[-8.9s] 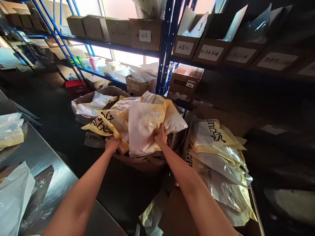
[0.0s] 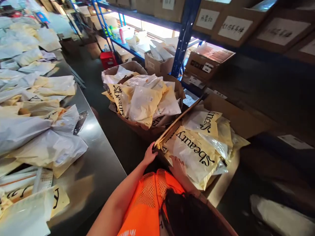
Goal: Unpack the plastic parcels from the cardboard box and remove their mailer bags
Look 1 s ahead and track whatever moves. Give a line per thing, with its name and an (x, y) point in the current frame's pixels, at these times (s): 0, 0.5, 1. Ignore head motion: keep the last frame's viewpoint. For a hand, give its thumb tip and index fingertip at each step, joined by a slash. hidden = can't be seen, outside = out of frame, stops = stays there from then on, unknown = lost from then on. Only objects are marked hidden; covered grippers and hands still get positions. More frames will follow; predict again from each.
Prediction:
left hand: (157, 153)/(155, 142) (150, 156)/(146, 148) (150, 166)/(150, 160)
right hand: (171, 166)/(169, 157) (176, 190)/(176, 179) (168, 215)/(171, 210)

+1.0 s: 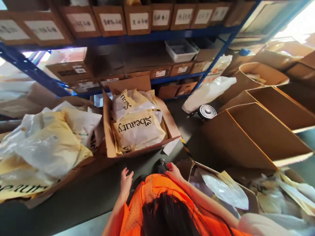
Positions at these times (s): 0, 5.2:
left hand: (131, 171)/(127, 168) outside
right hand: (167, 172)/(166, 167) outside

